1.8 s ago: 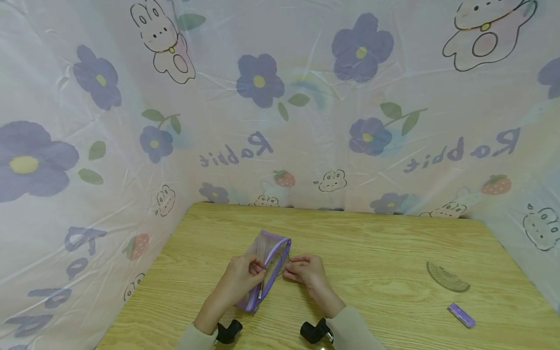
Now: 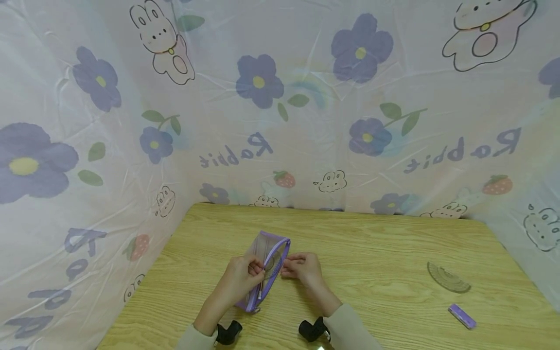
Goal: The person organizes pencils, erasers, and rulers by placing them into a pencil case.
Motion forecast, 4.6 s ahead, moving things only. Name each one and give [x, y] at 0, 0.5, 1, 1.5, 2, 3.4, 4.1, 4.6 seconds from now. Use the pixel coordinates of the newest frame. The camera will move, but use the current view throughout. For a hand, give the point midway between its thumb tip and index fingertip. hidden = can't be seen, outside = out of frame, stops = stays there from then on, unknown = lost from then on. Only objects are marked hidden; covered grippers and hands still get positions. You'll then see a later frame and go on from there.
right hand: [288, 262] [293, 258] [299, 254] [307, 253] [315, 253] [341, 255] [355, 260] [363, 263]

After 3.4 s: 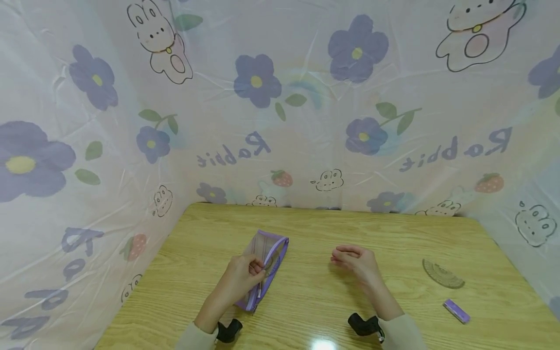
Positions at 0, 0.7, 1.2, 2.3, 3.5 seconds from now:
right hand: [338, 253] [352, 257] [360, 261] [383, 274] [413, 292]

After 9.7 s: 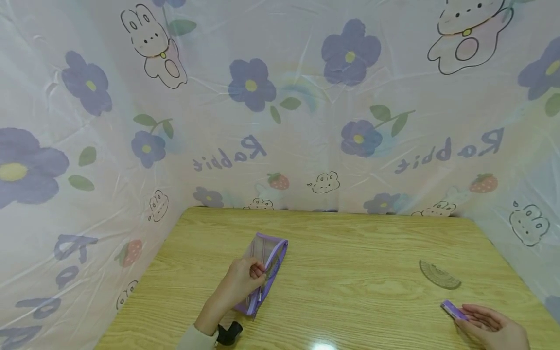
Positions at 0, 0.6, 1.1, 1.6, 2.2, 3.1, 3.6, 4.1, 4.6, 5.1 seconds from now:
purple eraser: [454, 311] hidden hidden [448, 307] [443, 305] [434, 298] [425, 292] [415, 284] [403, 279] [388, 272]

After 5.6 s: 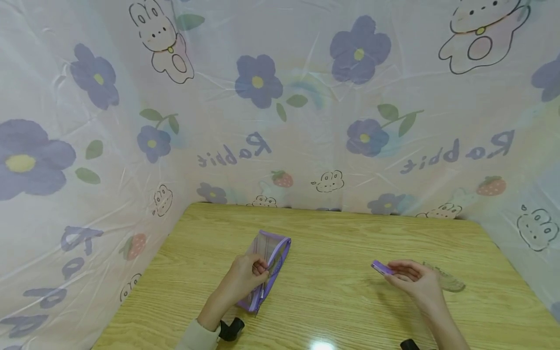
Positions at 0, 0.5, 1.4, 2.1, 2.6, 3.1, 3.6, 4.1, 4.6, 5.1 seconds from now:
purple eraser: [382, 268] [373, 265] [360, 264] [348, 264] [335, 265] [326, 264] [315, 266] [302, 267] [289, 268] [280, 270]
right hand: [391, 272] [383, 270] [368, 269] [356, 269] [343, 269] [333, 268] [323, 271] [309, 273] [296, 273] [286, 274]

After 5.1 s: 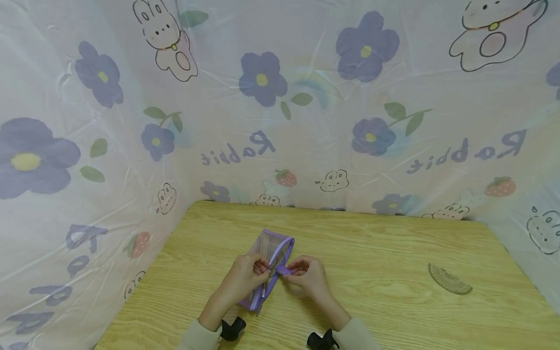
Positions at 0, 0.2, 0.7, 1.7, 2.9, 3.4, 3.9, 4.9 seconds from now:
purple eraser: [283, 270] [280, 271] [277, 271] [273, 274] [270, 279] hidden hidden hidden
right hand: [290, 274] [287, 275] [284, 277] [277, 281] [278, 279] [285, 272] [293, 269] [314, 265]

